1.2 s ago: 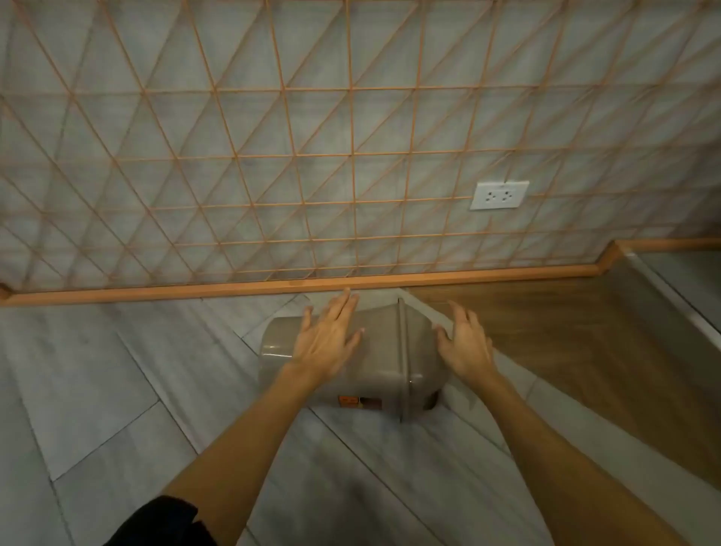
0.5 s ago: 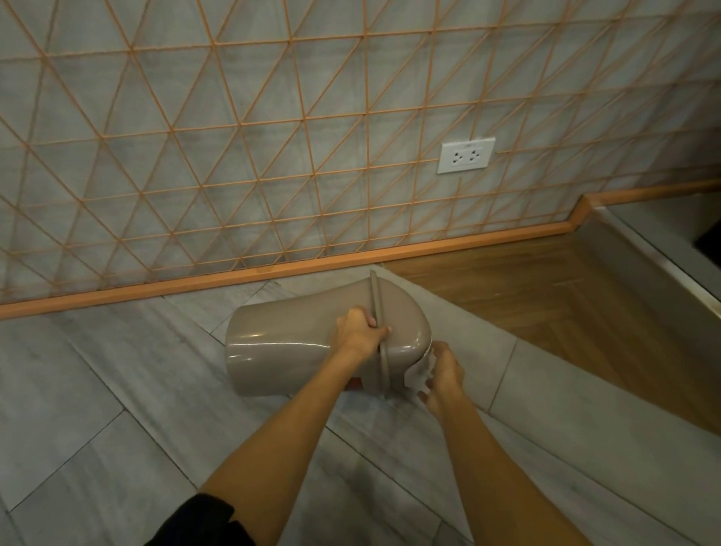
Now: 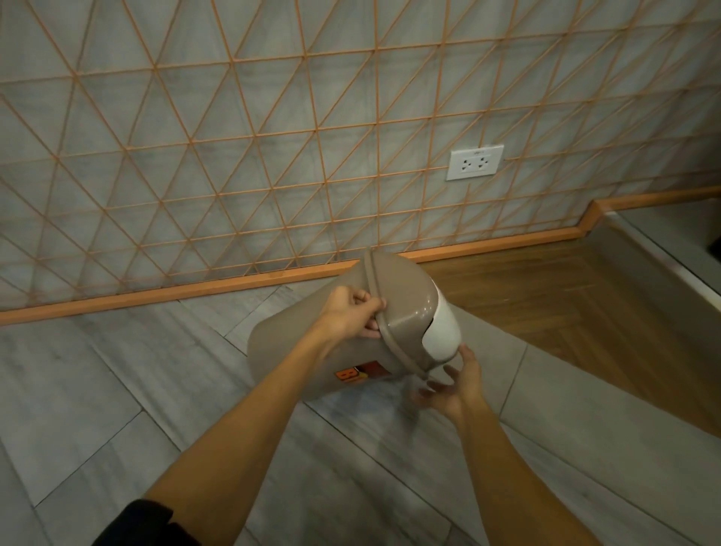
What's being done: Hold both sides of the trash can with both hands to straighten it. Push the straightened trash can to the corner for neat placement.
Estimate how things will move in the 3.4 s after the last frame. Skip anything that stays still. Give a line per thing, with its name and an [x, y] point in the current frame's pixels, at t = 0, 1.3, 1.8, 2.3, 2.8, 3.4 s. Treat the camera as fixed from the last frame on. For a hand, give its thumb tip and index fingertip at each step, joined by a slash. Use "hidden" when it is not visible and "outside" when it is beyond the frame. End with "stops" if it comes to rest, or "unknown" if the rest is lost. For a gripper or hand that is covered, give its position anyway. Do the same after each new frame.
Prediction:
taupe trash can with white swing lid: [358, 329] [354, 324] [352, 322] [347, 290] [343, 263] [341, 258]
left hand: [383, 302]/[375, 309] [291, 298]/[269, 283] [343, 337]/[282, 277] [338, 299]/[286, 252] [339, 263]/[286, 219] [333, 254]/[286, 206]
right hand: [452, 339]/[433, 358] [401, 290]/[426, 283] [388, 344]/[383, 260] [376, 305]/[368, 231] [375, 270]/[366, 201] [374, 259]/[363, 193]

